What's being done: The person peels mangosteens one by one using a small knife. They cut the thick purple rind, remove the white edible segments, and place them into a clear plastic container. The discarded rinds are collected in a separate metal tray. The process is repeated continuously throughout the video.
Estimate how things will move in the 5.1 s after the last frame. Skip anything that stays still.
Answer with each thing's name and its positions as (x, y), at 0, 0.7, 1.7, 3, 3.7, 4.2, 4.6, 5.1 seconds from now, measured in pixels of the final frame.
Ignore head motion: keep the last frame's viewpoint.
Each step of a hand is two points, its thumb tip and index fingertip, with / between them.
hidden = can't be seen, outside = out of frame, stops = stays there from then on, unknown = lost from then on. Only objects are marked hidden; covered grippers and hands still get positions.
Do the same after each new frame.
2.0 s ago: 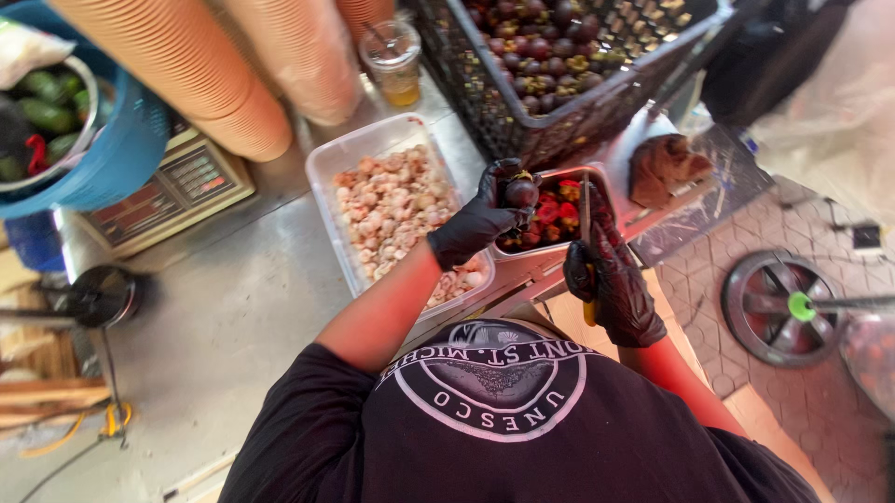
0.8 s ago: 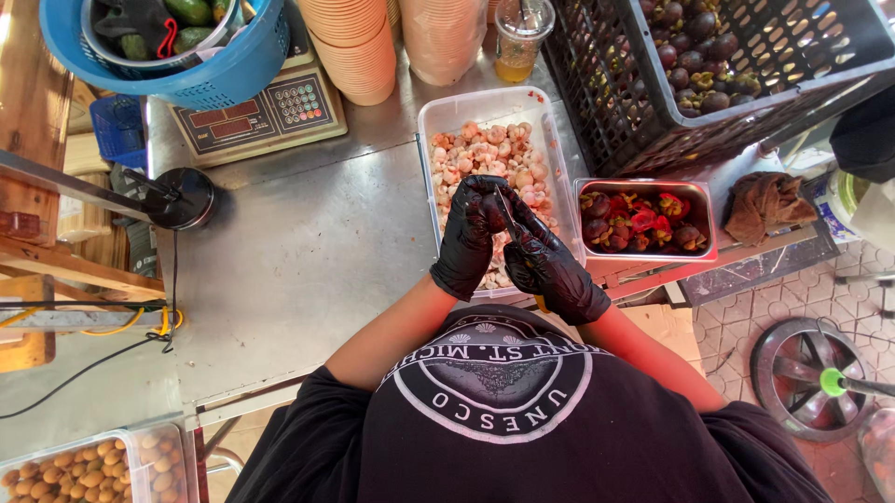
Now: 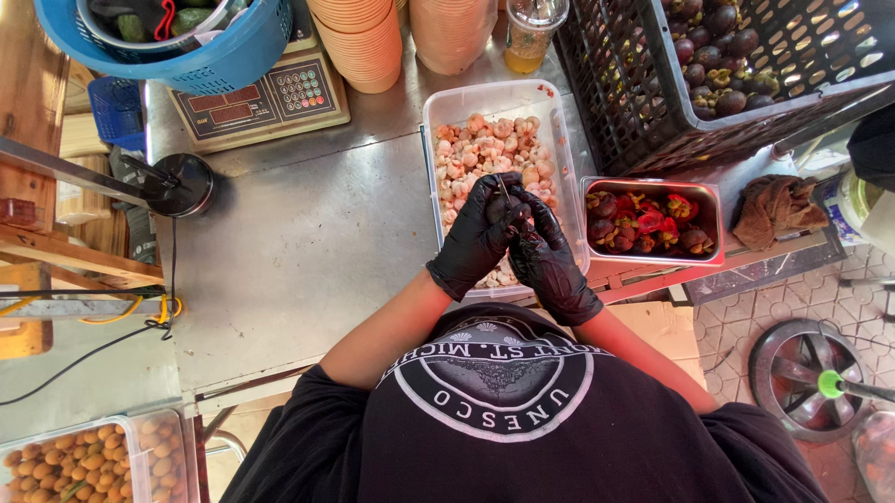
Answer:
small knife with orange handle: (515, 224) (604, 227) (534, 252) (553, 269) (640, 271) (707, 272) (676, 234) (649, 247)
purple mangosteen: (502, 208) (512, 219) (499, 217) (514, 213) (676, 229) hidden hidden hidden
left hand: (525, 215)/(519, 186) (506, 200)/(519, 190) (492, 202)/(513, 192) (512, 198)/(526, 181) (587, 249)/(603, 215) (614, 191)/(612, 187) (601, 208)/(619, 187) (622, 188)/(639, 164)
right hand: (514, 239)/(518, 200) (619, 197)/(603, 234) (530, 260)/(517, 228) (561, 240)/(541, 247) (659, 234)/(678, 215) (718, 257)/(729, 236) (686, 223)/(685, 193) (668, 227)/(650, 196)

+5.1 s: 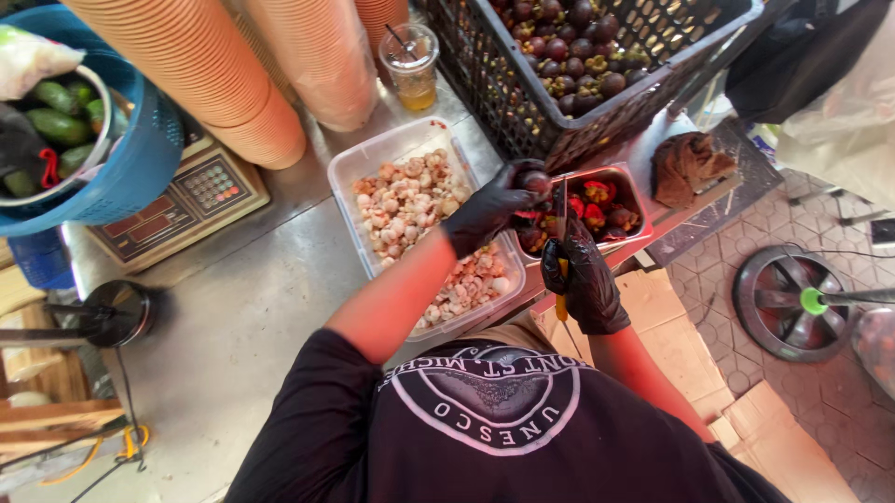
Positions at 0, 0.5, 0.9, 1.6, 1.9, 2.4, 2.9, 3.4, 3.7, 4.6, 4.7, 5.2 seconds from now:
small knife with orange handle: (564, 249) (469, 262) (475, 249) (449, 246) (463, 238) (461, 249) (496, 265) (482, 273) (485, 271) (500, 284) stops
purple mangosteen: (534, 183) (440, 233) (442, 234) (441, 234) (456, 234) (455, 242) (462, 251) (449, 249) (428, 249) (424, 247) (423, 247) (434, 247)
left hand: (531, 198)/(540, 172) (422, 234)/(429, 201) (463, 239)/(433, 211) (451, 238)/(434, 215) (459, 236)/(452, 212) (461, 247)/(463, 228) (453, 270)/(461, 232) (460, 271)/(448, 228) (437, 269)/(427, 226) (438, 263)/(422, 227) (437, 263)/(421, 228) (446, 264)/(435, 227)
right hand: (570, 227)/(551, 202) (466, 254)/(449, 220) (467, 256)/(459, 221) (453, 257)/(454, 220) (467, 245)/(463, 213) (473, 254)/(461, 225) (489, 275)/(463, 234) (479, 267)/(465, 252) (495, 289)/(470, 258) (485, 253)/(466, 251) (487, 255)/(464, 253) (489, 263)/(471, 256)

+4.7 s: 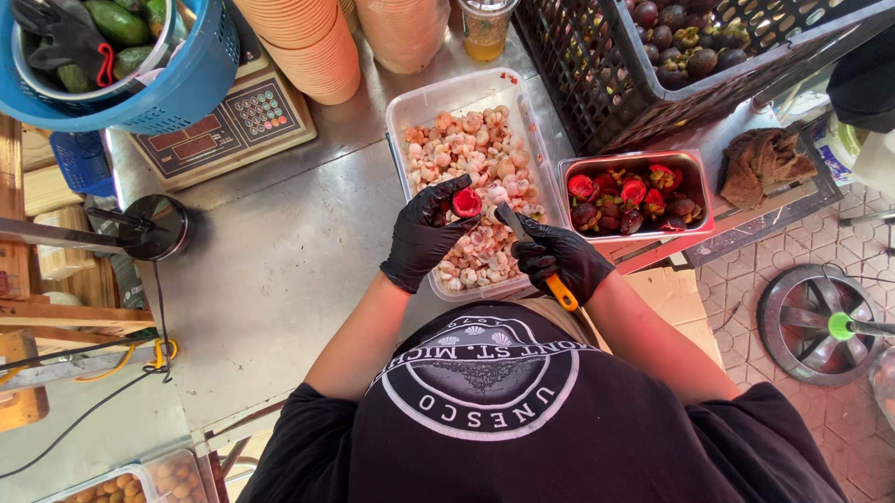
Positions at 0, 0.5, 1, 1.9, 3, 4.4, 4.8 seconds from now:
small knife with orange handle: (536, 256) (531, 254) (630, 199) (513, 243) (524, 227) (557, 207) (639, 246)
purple mangosteen: (466, 203) (475, 205) (471, 218) (480, 218) (483, 205) hidden hidden
purple mangosteen: hidden hidden hidden hidden hidden (492, 223) (458, 196)
left hand: (477, 222)/(466, 182) (485, 224)/(480, 184) (467, 192)/(488, 168) (480, 193)/(485, 158) (476, 192)/(477, 165) (487, 197)/(499, 181) (456, 196)/(463, 167)
right hand: (529, 222)/(504, 216) (530, 230)/(512, 220) (605, 191)/(604, 183) (520, 258)/(499, 222) (507, 229)/(502, 207) (535, 211)/(537, 185) (617, 239)/(611, 256)

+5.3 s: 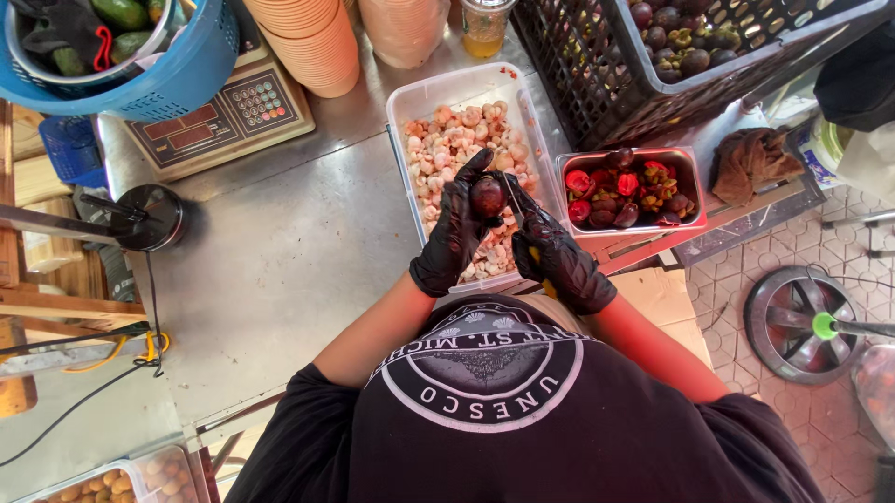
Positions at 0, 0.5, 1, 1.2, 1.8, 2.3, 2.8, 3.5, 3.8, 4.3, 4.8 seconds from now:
small knife with orange handle: (526, 235) (505, 216) (507, 216) (497, 205) (496, 199) (501, 205) (597, 204) (541, 228) (534, 226) (533, 249) (525, 240)
left hand: (449, 184)/(484, 158) (513, 214)/(491, 168) (509, 209)/(492, 174) (503, 204)/(490, 174) (505, 190)/(498, 164) (509, 204)/(512, 184) (474, 187)/(511, 180) (477, 182)/(502, 170) (485, 187)/(504, 176) (469, 182)/(487, 164) (466, 189)/(479, 167)
right hand: (528, 221)/(504, 189) (513, 227)/(503, 187) (509, 218)/(508, 185) (501, 212)/(500, 183) (498, 205)/(500, 168) (510, 215)/(505, 184) (600, 184)/(586, 196) (555, 241)/(526, 205) (530, 240)/(510, 211) (531, 215)/(518, 224) (518, 216)/(500, 204)

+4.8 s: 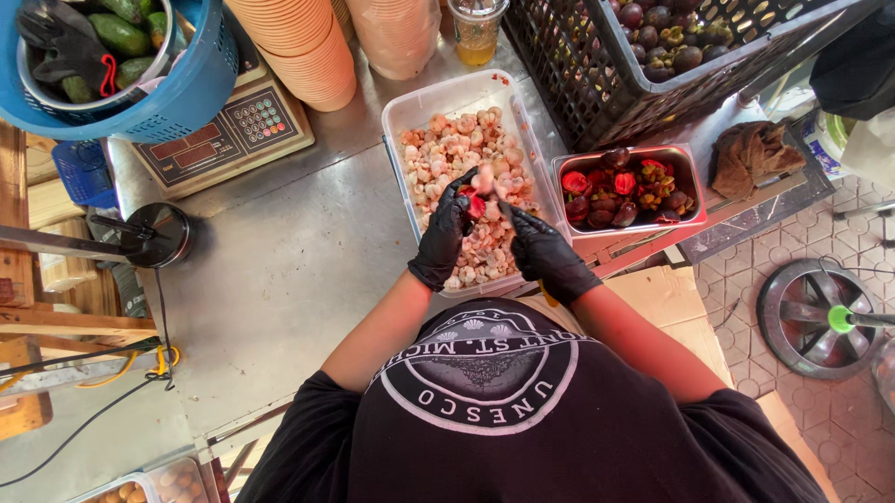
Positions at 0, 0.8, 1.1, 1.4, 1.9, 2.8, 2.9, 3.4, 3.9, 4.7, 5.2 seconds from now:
small knife with orange handle: (524, 245) (573, 227) (661, 213) (640, 222) (606, 236) (652, 91) (657, 107) (682, 162) (690, 206) (733, 213) hidden
clear plastic container of peeled segments: (473, 180) (473, 180) (482, 182) (462, 195) (416, 224) (376, 249) (379, 249) (379, 232) stops
metal tray of rinds: (628, 189) (628, 189) (634, 195) (622, 191) (619, 194) (545, 238) stops
black crate of mangosteens: (666, 53) (666, 53) (666, 53) (666, 53) (666, 53) (658, 39) (664, 40) (673, 58) (690, 49) (672, 58) (592, 75)
plastic drink cup with straw: (475, 28) (475, 28) (475, 28) (475, 28) (475, 28) (475, 28) (475, 28) (475, 28) outside outside hidden
purple mangosteen: (473, 204) (574, 183) hidden hidden hidden hidden hidden hidden hidden hidden hidden
left hand: (463, 195)/(476, 173) (499, 220)/(485, 168) (427, 206)/(385, 158) (405, 219)/(387, 184) (361, 253)/(344, 219) (325, 277)/(293, 243) (330, 270)/(276, 233) (477, 106)/(461, 91) (480, 18)/(473, 41) (519, 53)/(527, 39) (506, 166)/(499, 116)
right hand: (516, 221)/(499, 209) (559, 210)/(569, 192) (649, 220)/(660, 199) (605, 246)/(613, 241) (597, 233)/(601, 232) (624, 90)/(651, 97) (632, 106)/(656, 114) (658, 153)/(674, 158) (667, 195)/(684, 202) (711, 210)/(718, 208) (728, 184)/(770, 149)

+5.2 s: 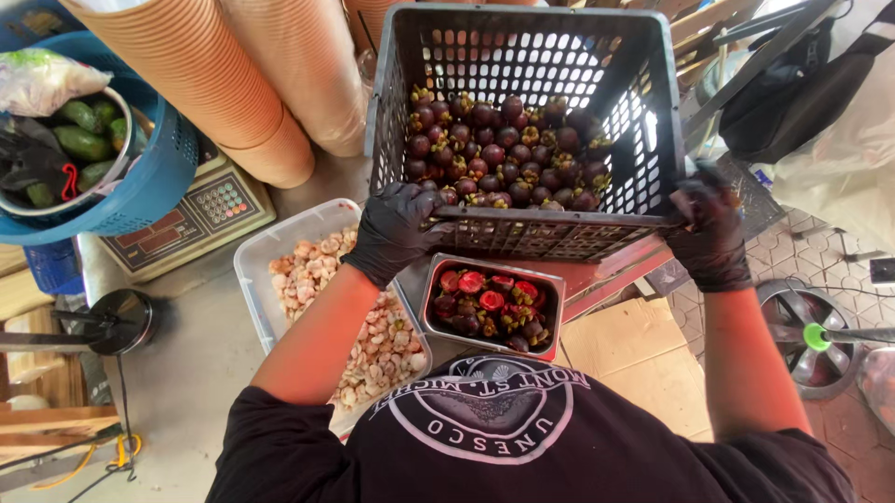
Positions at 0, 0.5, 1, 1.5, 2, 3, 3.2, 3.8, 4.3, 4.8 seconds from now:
small knife with orange handle: hidden hidden hidden hidden hidden (483, 305) (461, 317) (458, 305) (458, 293) (476, 287)
metal tray of rinds: (492, 306) (482, 310) (500, 299) (506, 293) stops
purple mangosteen: hidden hidden hidden hidden hidden (448, 259) (436, 281) (440, 285) (445, 283) (472, 287)
left hand: (449, 230)/(435, 188) (272, 334)/(276, 329) (302, 325)/(263, 318) (437, 121)/(438, 111) (425, 152)/(425, 135) (425, 250)/(458, 244) (415, 256)/(454, 260) (401, 264)/(448, 268) (420, 263)/(442, 276) (464, 272)/(473, 270)
right hand: (656, 222)/(682, 189) (541, 298)/(542, 288) (555, 280)/(551, 277) (595, 314)/(603, 277) (635, 299)/(617, 269) (476, 294)/(459, 251) (452, 309)/(437, 259) (460, 312)/(454, 271) (459, 305)/(457, 273) (482, 286)/(473, 266)

